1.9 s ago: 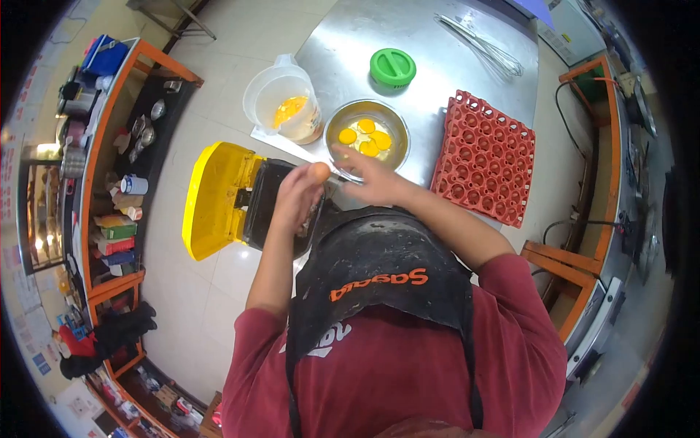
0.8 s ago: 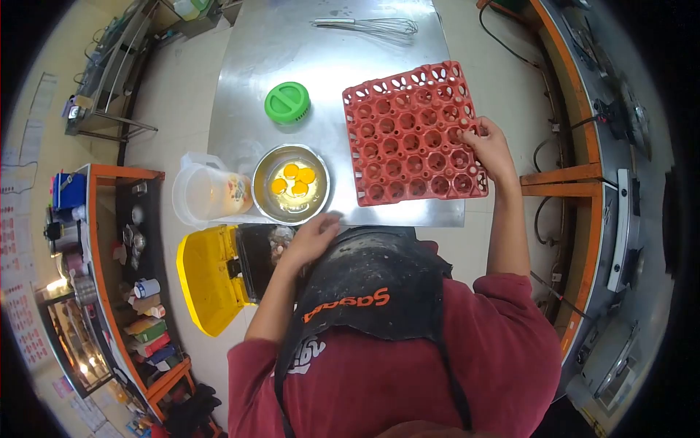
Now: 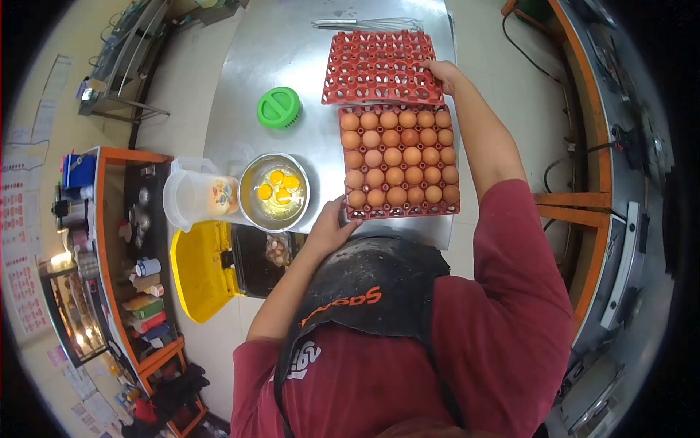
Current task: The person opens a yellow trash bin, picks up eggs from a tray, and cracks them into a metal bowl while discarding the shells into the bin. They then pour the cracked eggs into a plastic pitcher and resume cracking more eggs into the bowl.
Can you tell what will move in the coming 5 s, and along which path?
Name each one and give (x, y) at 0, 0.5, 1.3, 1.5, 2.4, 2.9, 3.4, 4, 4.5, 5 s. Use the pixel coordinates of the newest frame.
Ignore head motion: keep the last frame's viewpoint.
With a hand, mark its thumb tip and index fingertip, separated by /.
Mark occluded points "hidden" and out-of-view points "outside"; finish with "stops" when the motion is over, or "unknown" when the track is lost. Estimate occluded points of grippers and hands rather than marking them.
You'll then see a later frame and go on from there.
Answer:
brown egg: (357, 198) (356, 200) (351, 197) (353, 197) (282, 200) (248, 199) (261, 194) (252, 190) (238, 195) (242, 258)
left hand: (360, 223)/(349, 195) (355, 212)/(354, 192) (356, 208)/(345, 190) (358, 209)/(351, 191) (287, 214)/(270, 192) (248, 211)/(241, 197) (262, 205)/(255, 192) (248, 203)/(242, 188) (237, 205)/(227, 189) (241, 264)/(244, 259)
right hand: (420, 62)/(418, 66) (385, 173)/(386, 159) (379, 192)/(381, 183) (360, 206)/(369, 185) (310, 209)/(309, 188) (252, 209)/(247, 192) (262, 200)/(263, 190) (267, 188)/(259, 178) (242, 195)/(240, 186) (325, 202)/(317, 188)

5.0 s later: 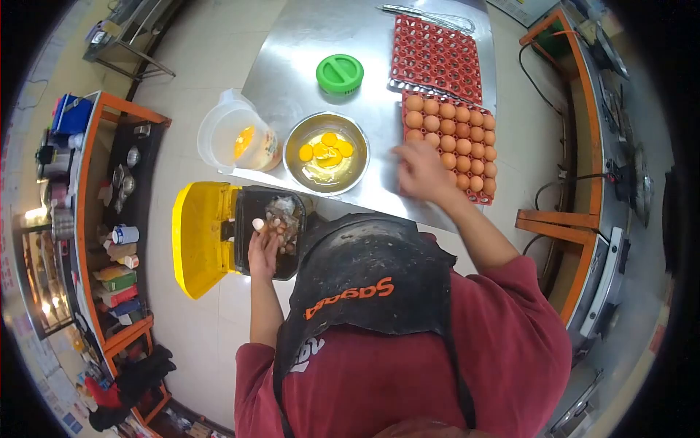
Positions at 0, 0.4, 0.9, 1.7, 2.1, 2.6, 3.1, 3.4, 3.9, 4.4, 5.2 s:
brown egg: hidden (430, 177) (462, 179) (464, 158) (436, 176) hidden hidden hidden (431, 178) (430, 178) (463, 175)
brown egg: (414, 154) (414, 154) (417, 155) (421, 164) (400, 162) (321, 146) (322, 154) (321, 145) (258, 225) hidden hidden
left hand: (260, 232)/(260, 228) (321, 219)/(314, 218) (412, 168)/(415, 147) (426, 174)/(417, 154) (405, 176)/(393, 151) (324, 163)/(310, 143) (317, 168)/(310, 154) (317, 154)/(313, 138) (255, 226)/(253, 224) (326, 205)/(320, 198) (419, 147)/(423, 127)
right hand: (400, 167)/(394, 153) (434, 184)/(432, 168) (459, 180)/(462, 169) (452, 170)/(467, 150) (434, 182)/(436, 167) (329, 156)/(322, 136) (327, 166)/(319, 150) (335, 153)/(322, 135) (282, 224)/(271, 204) (436, 185)/(433, 170) (470, 174)/(467, 166)

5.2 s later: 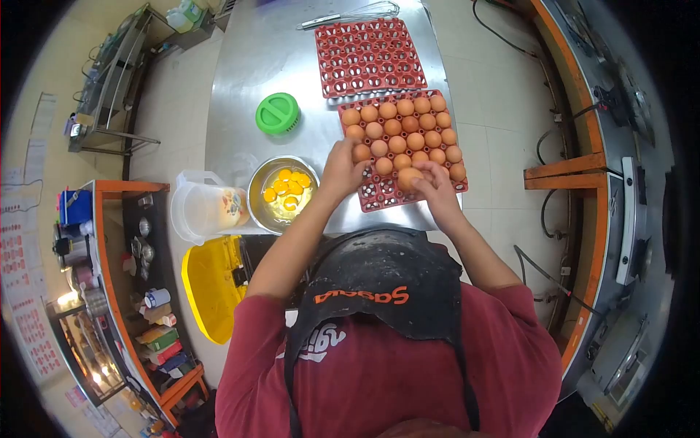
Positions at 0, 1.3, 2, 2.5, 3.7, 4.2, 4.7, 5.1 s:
brown egg: (409, 178) hidden hidden hidden (396, 167) (402, 155) (390, 166) (382, 168)
brown egg: (361, 152) (318, 184) (273, 204) (265, 194) hidden hidden hidden hidden
brown egg: (384, 166) (384, 166) (384, 166) (384, 166) (369, 188) (374, 181) (368, 179) (323, 185)
left hand: (364, 162)/(360, 141) (303, 187)/(307, 176) (278, 213)/(268, 197) (271, 205)/(260, 191) (367, 209)/(360, 186) (379, 196)/(373, 177) (373, 190)/(368, 171) (326, 201)/(314, 175)
right hand: (414, 176)/(413, 167) (316, 171)/(321, 187) (281, 208)/(271, 194) (274, 199)/(265, 183) (392, 170)/(399, 159) (397, 166)/(407, 147) (384, 172)/(390, 154) (339, 180)/(336, 163)

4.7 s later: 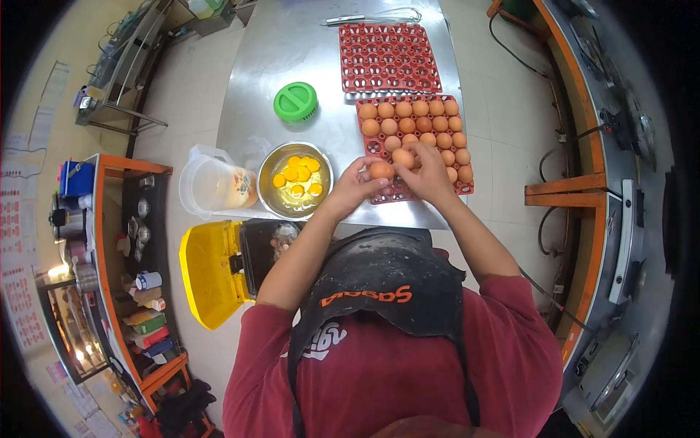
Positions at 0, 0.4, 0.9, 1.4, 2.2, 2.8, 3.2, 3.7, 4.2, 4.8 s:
brown egg: (404, 159) (396, 161) (387, 164) (387, 164) (387, 164) (392, 162) (395, 158) (411, 149) (411, 137) (390, 162)
brown egg: (381, 171) (328, 174) (274, 195) (274, 189) (250, 253) hidden hidden hidden hidden hidden
brown egg: (371, 128) (371, 128) (371, 128) (371, 128) (371, 128) (371, 128) (372, 127) (371, 134) (377, 155) (336, 169)
left hand: (386, 180)/(382, 162) (342, 185)/(331, 159) (290, 200)/(282, 181) (288, 192)/(282, 174) (264, 257)/(248, 248) (339, 183)/(331, 175) (374, 141)/(370, 124) (379, 144)/(366, 129) (384, 166)/(373, 147) (342, 182)/(328, 159)
right hand: (398, 164)/(405, 147) (356, 166)/(353, 151) (285, 198)/(284, 185) (290, 185)/(285, 173) (311, 204)/(304, 187) (395, 163)/(394, 149) (398, 166)/(393, 147) (409, 147)/(410, 136) (398, 147)/(415, 130) (385, 171)/(389, 152)

